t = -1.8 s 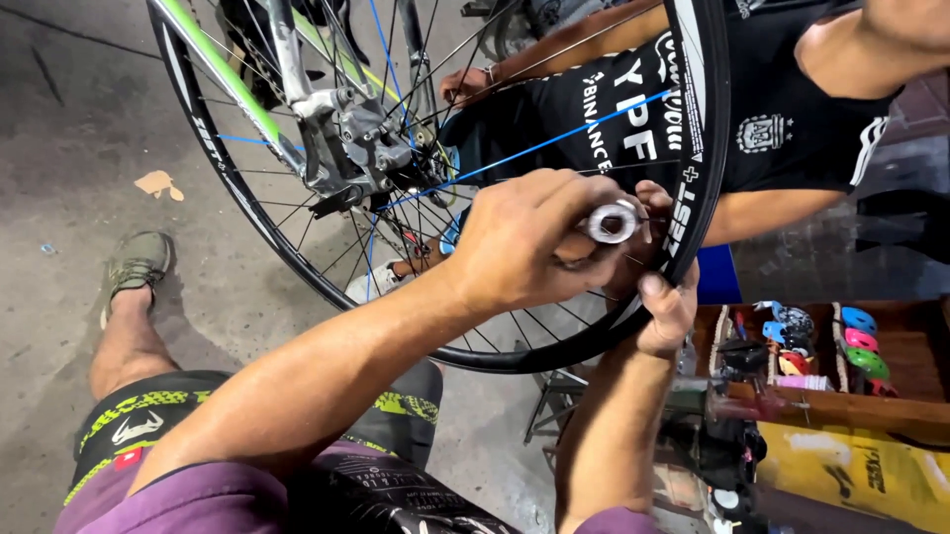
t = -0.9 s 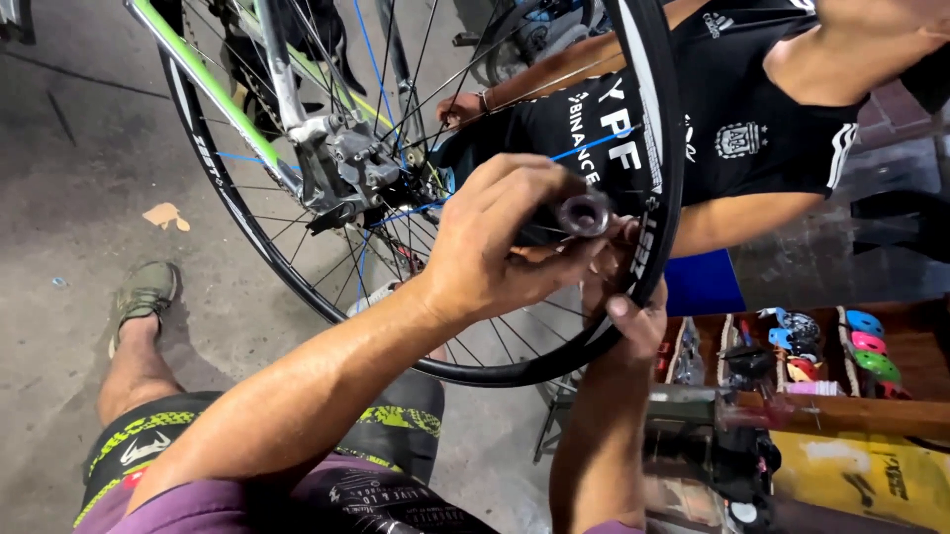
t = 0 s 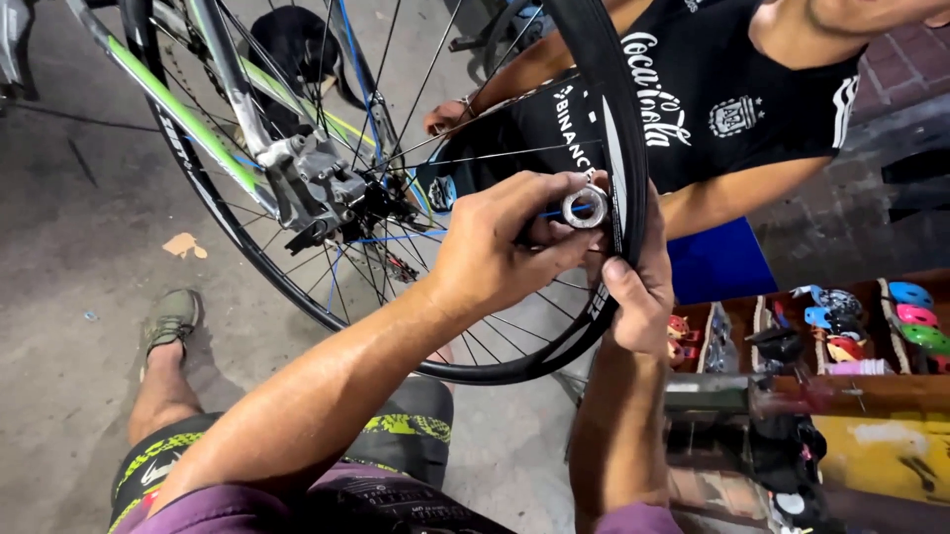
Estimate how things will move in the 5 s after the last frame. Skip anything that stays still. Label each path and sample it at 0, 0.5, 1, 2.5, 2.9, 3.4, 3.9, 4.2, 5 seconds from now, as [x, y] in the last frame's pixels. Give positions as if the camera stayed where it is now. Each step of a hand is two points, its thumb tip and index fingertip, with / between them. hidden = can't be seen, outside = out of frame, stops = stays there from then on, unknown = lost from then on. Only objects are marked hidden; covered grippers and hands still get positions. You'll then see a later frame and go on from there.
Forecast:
round silver spoke wrench: [585, 208] [585, 214] [591, 214] [593, 226] [590, 222] [581, 220] [579, 232] stops
left hand: [595, 233]/[588, 182] [591, 244]/[587, 175] [572, 219]/[580, 191] [587, 235]/[591, 208] [587, 196]/[579, 225] [577, 220]/[576, 184] [580, 251]/[585, 207] [563, 185]/[557, 238] [569, 232]/[579, 216]
right hand: [615, 260]/[644, 180] [607, 269]/[621, 206] [614, 266]/[637, 185] [600, 286]/[613, 220] [596, 285]/[620, 202] [599, 278]/[629, 203] [599, 280]/[630, 202] [595, 289]/[623, 203] [589, 293]/[616, 218]

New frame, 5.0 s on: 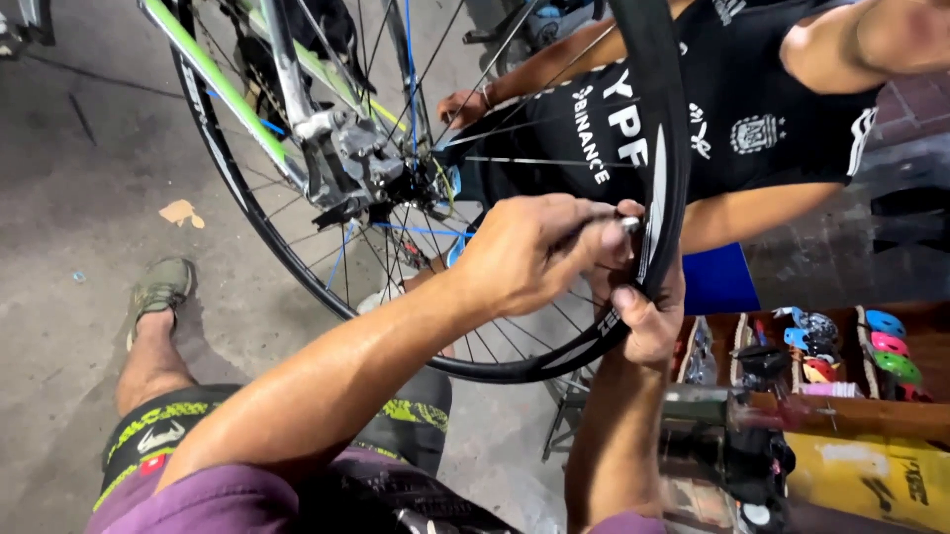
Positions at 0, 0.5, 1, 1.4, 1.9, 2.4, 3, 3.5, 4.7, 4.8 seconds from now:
round silver spoke wrench: [625, 225] [623, 232] [597, 290] [643, 212] [615, 191] [629, 203] [620, 220] [630, 226] [615, 231] [608, 231]
black bicycle wheel with some blue spokes: [413, 177] [414, 181] [413, 187] [423, 190] [432, 174] [437, 180] [449, 193] [434, 189] [474, 179] [474, 184]
left hand: [614, 226]/[620, 212] [611, 216]/[618, 199] [599, 323]/[613, 270] [653, 255]/[660, 184] [624, 214]/[623, 167] [627, 229]/[625, 177] [626, 212]/[623, 194] [624, 218]/[635, 195] [598, 229]/[611, 206] [603, 230]/[602, 213]
right hand: [616, 290]/[651, 219] [615, 285]/[648, 219] [641, 289]/[694, 208] [655, 251]/[672, 183] [660, 229]/[666, 168] [648, 240]/[660, 178] [620, 255]/[633, 193] [616, 256]/[644, 197] [610, 268]/[624, 218] [611, 271]/[626, 216]

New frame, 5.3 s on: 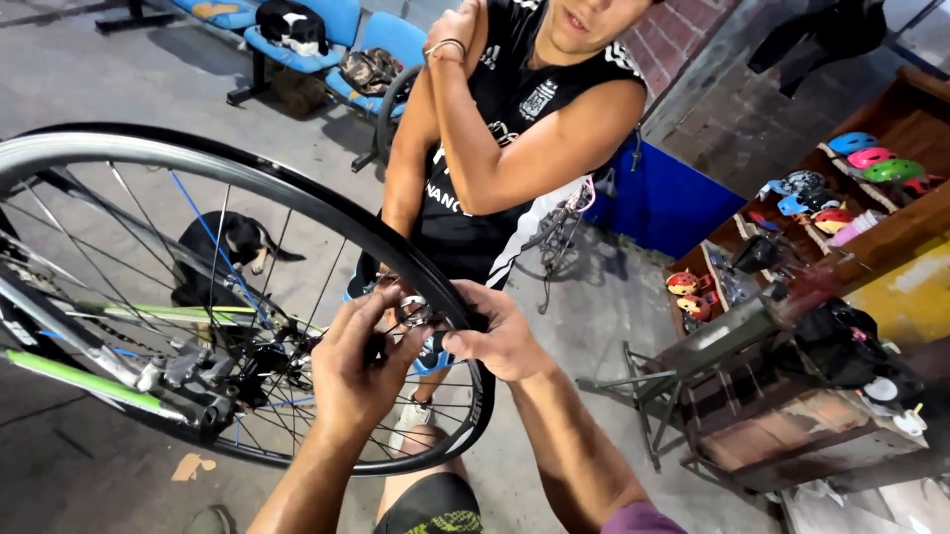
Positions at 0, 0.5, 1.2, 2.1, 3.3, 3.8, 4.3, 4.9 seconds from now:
round silver spoke wrench: [416, 311] [414, 308] [416, 312] [417, 324] [403, 326] [417, 322] stops
left hand: [422, 326]/[396, 288] [418, 324]/[405, 286] [401, 326]/[404, 299] [423, 346]/[410, 311] [414, 344]/[395, 313] [409, 322]/[405, 300] [429, 344]/[393, 294] [404, 316]/[402, 303]
right hand: [441, 345]/[432, 294] [452, 335]/[448, 294] [457, 337]/[452, 269] [470, 343]/[458, 286] [480, 334]/[466, 283] [469, 338]/[456, 281] [469, 341]/[455, 291] [445, 356]/[440, 303]

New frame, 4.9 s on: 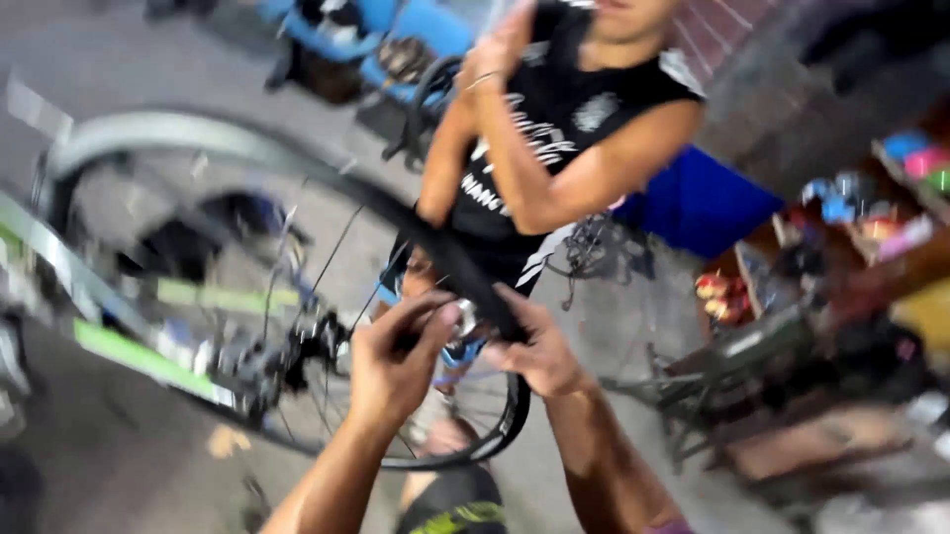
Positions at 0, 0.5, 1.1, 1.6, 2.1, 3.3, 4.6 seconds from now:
round silver spoke wrench: [462, 317] [449, 337] [474, 349] [372, 415] [307, 314] [408, 285] [386, 261]
black bicycle wheel with some blue spokes: [309, 338] [368, 343] [361, 364] [354, 366] [296, 311] [304, 296] [276, 355]
left hand: [456, 310]/[454, 297] [451, 332]/[453, 344] [480, 369]/[462, 359] [400, 418]/[373, 427] [319, 333]/[306, 327] [404, 307]/[382, 276] [410, 269]/[371, 257]
right hand: [489, 352]/[487, 298] [471, 378]/[471, 313] [483, 377]/[478, 325] [489, 371]/[473, 328] [465, 331]/[443, 300] [438, 323]/[426, 251] [451, 285]/[424, 228]

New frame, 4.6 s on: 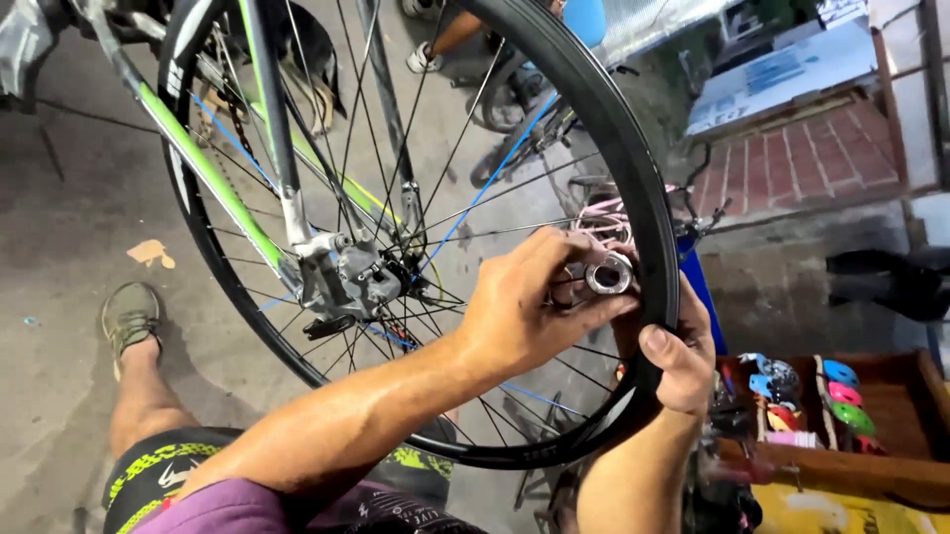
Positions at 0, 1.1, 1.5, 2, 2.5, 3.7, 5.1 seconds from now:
round silver spoke wrench: [609, 273] [601, 315] [603, 329] [604, 343] [604, 343] [562, 318] [627, 346]
black bicycle wheel with some blue spokes: [402, 271] [462, 313] [499, 334] [492, 342] [514, 361] [583, 388] [421, 303]
left hand: [625, 296]/[599, 260] [602, 300]/[598, 288] [600, 343]/[587, 302] [613, 366]/[593, 343] [597, 354]/[617, 319] [579, 298]/[557, 316] [617, 340]/[601, 348]
right hand: [643, 333]/[638, 256] [601, 365]/[626, 297] [602, 372]/[633, 302] [597, 383]/[615, 320] [609, 390]/[623, 333] [639, 415]/[654, 325] [608, 389]/[627, 335]

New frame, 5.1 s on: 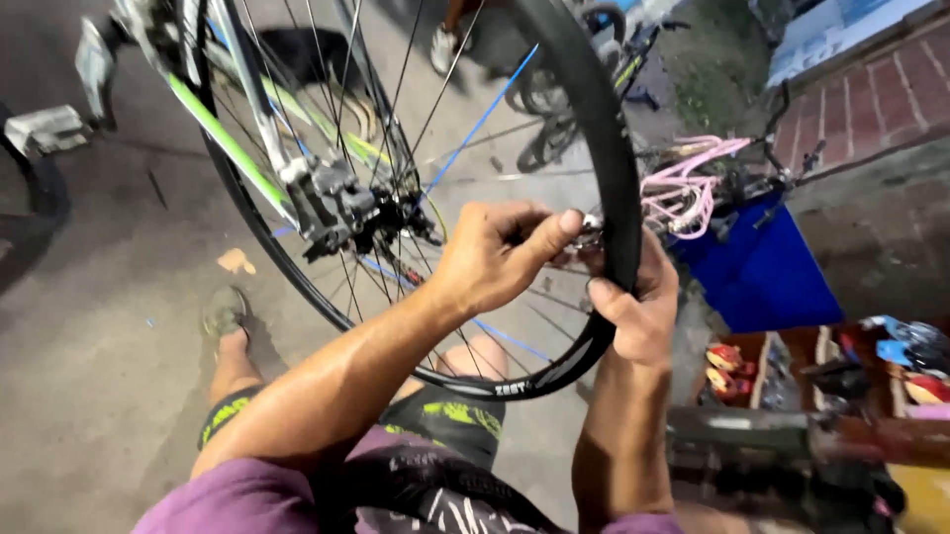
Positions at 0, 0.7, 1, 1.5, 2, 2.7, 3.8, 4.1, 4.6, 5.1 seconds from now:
round silver spoke wrench: [588, 227] [559, 229] [567, 229] [562, 232] [524, 254] [575, 250] [587, 259] [561, 261] [538, 261] [530, 276]
black bicycle wheel with some blue spokes: [389, 214] [390, 211] [384, 208] [381, 209] [386, 215] [384, 208] [460, 233] [454, 246] [504, 291] [549, 297]
left hand: [571, 218]/[566, 237] [559, 247]/[553, 203] [557, 237]/[561, 211] [577, 265]/[560, 202] [536, 279]/[522, 235] [588, 281]/[580, 225] [589, 241]/[597, 235] [553, 249]/[560, 224] [540, 258]/[535, 251] [535, 273]/[525, 267]
right hand: [586, 285]/[602, 228] [614, 291]/[629, 238] [597, 288]/[617, 214] [596, 285]/[613, 208] [597, 302]/[618, 221] [595, 311]/[613, 221] [576, 307]/[608, 239] [565, 311]/[594, 248] [581, 323]/[619, 262] [599, 363]/[609, 293]

